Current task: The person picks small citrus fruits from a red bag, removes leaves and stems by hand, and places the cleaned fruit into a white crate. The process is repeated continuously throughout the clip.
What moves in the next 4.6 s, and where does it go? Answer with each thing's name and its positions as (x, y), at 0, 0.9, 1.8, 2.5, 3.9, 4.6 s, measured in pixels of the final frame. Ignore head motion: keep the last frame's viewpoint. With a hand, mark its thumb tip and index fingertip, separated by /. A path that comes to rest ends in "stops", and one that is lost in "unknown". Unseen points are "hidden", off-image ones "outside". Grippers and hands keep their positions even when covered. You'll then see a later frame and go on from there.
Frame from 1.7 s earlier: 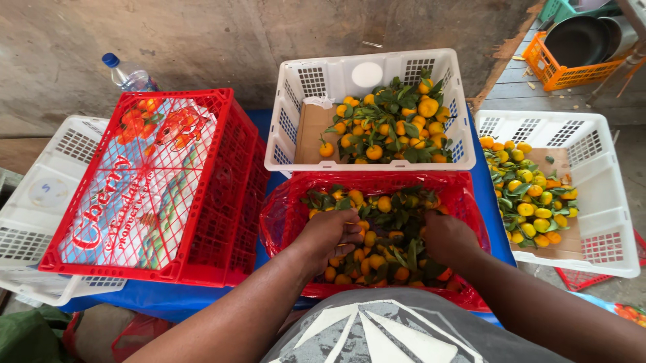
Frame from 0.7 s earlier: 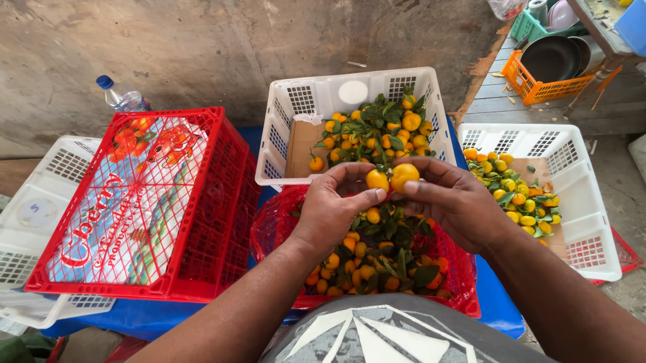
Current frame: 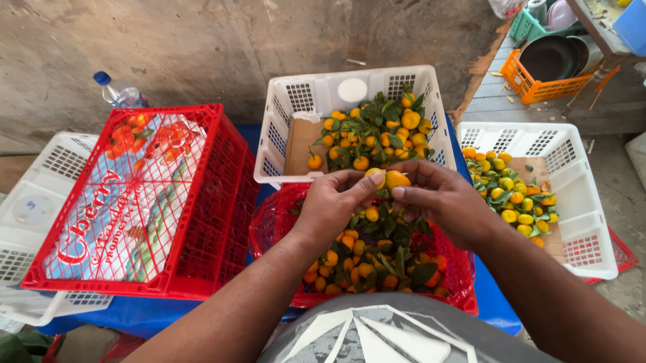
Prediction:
tangerine with green leaves: hidden hidden hidden (391, 230) (381, 177) (378, 177)
leafy sprig with two tangerines: hidden hidden hidden (366, 236) (331, 218) (326, 223)
left hand: (374, 175)/(376, 179) (369, 223)/(362, 236) (374, 227)/(370, 239) (339, 192)/(370, 214) (317, 192)/(342, 205) (309, 198)/(331, 207)
right hand: (402, 188)/(390, 177) (425, 274)/(428, 274) (408, 279)/(402, 259) (374, 207)/(375, 197) (389, 177)/(382, 178) (392, 174)/(389, 163)

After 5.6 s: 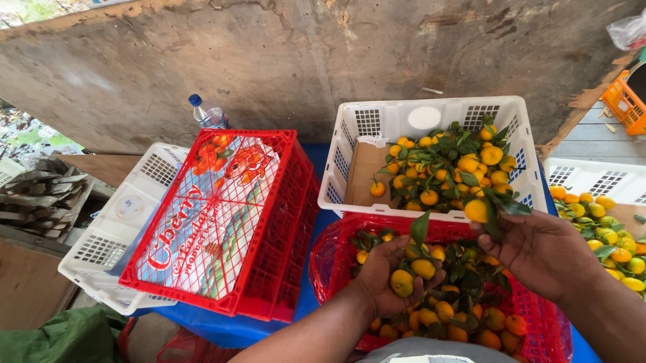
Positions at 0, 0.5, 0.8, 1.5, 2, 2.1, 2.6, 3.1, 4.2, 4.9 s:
tangerine with green leaves: (477, 211) (481, 200) (512, 210) (539, 238) hidden hidden hidden hidden hidden hidden
leafy sprig with two tangerines: (421, 263) (424, 260) (428, 277) (428, 303) (450, 296) (456, 299) (479, 279) (500, 268) hidden hidden
yellow-green tangerine: (402, 282) (405, 281) (407, 298) (404, 328) (417, 323) (422, 324) (420, 324) (445, 306) (486, 284) (513, 285)
left hand: (407, 236)/(430, 250) (409, 235)/(427, 247) (413, 249)/(436, 262) (410, 278)/(435, 287) (429, 270)/(466, 290) (438, 270)/(472, 287) (432, 262)/(479, 281) (490, 272)/(485, 261) (468, 280)/(473, 264) (501, 283)/(510, 263)
right hand: (517, 216)/(497, 205) (515, 208)/(490, 175) (559, 216)/(528, 189) (573, 238)/(527, 238) (509, 278)/(485, 247) (491, 311)/(464, 263) (516, 281)/(489, 260) (531, 251)/(515, 264) (485, 303)/(498, 274) (508, 310)/(529, 273)

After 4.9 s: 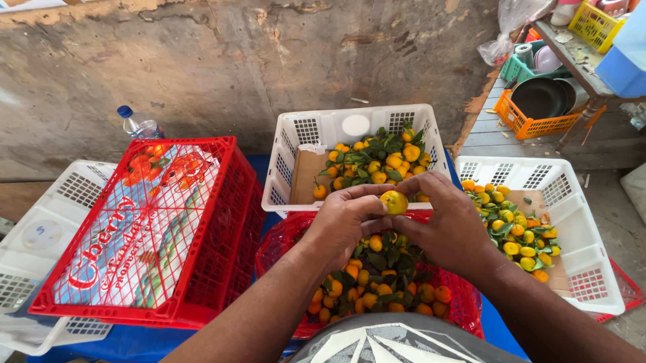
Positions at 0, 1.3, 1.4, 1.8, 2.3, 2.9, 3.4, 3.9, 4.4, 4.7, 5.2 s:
yellow-green tangerine: (394, 203) (393, 207) (393, 208) (400, 192) (429, 224) hidden hidden hidden hidden hidden hidden
tangerine with a small leaf: hidden hidden hidden hidden hidden hidden (325, 266) (386, 257) (402, 262) (403, 270) (357, 275)
round orange-yellow tangerine: hidden hidden hidden hidden hidden hidden (373, 291) (442, 273) (453, 293) (457, 301) (470, 247)
left hand: (384, 201)/(393, 190) (373, 198)/(389, 210) (377, 200)/(390, 210) (364, 197)/(389, 204) (345, 275)/(342, 268) (333, 292)/(327, 271) (318, 275)/(332, 249) (366, 261)/(386, 228) (394, 266)/(401, 243) (387, 261)/(404, 245) (335, 233)/(372, 256)
right hand: (392, 221)/(402, 190) (392, 225)/(400, 194) (392, 226)/(401, 194) (411, 199)/(400, 191) (431, 195)/(418, 204) (368, 305)/(366, 290) (376, 287)/(375, 280) (403, 279)/(400, 236) (403, 292)/(415, 243) (407, 302)/(420, 251) (499, 233)/(447, 239)

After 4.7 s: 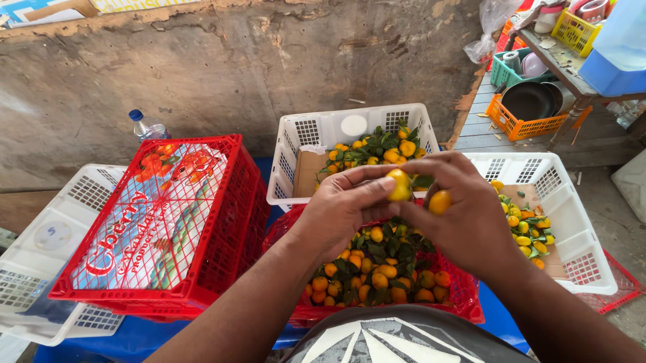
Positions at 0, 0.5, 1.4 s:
tangerine with a small leaf: (398, 186) (362, 202) (381, 211)
round orange-yellow tangerine: (440, 202) (451, 171) (408, 180)
left hand: (385, 178)/(399, 171) (342, 167)/(373, 188) (392, 173)/(406, 196)
right hand: (401, 208)/(410, 169) (473, 157)/(433, 167) (434, 188)/(420, 173)

